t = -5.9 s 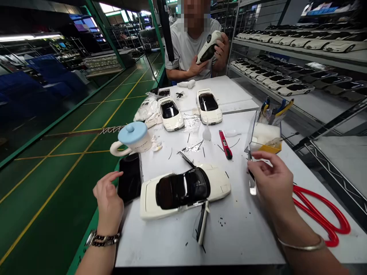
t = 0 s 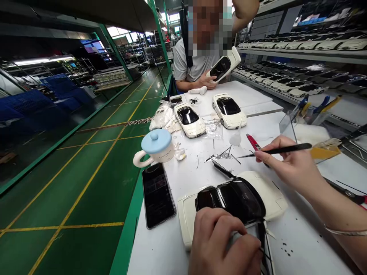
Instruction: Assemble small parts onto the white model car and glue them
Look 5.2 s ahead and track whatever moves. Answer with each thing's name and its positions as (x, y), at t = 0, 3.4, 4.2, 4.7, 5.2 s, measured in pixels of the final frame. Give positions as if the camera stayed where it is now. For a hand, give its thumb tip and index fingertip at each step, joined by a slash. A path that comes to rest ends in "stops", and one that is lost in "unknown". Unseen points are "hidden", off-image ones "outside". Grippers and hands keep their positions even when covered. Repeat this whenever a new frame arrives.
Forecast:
black metal tweezers: (275, 151) (300, 164) (316, 185) (331, 203) (288, 198)
tiny model car trim part: hidden hidden hidden (250, 219) (262, 233)
right hand: (255, 150)/(263, 152) (301, 168)/(275, 164) unknown

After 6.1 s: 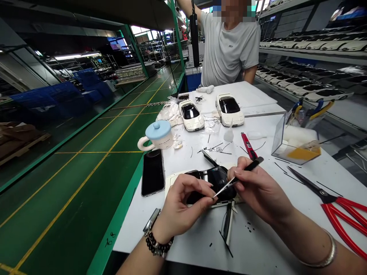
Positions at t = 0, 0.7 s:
black metal tweezers: (238, 177) (253, 178)
tiny model car trim part: (213, 197) (208, 186)
left hand: (211, 199)/(201, 192) (206, 192)/(195, 185)
right hand: (235, 169)/(242, 173) (242, 178)/(249, 176)

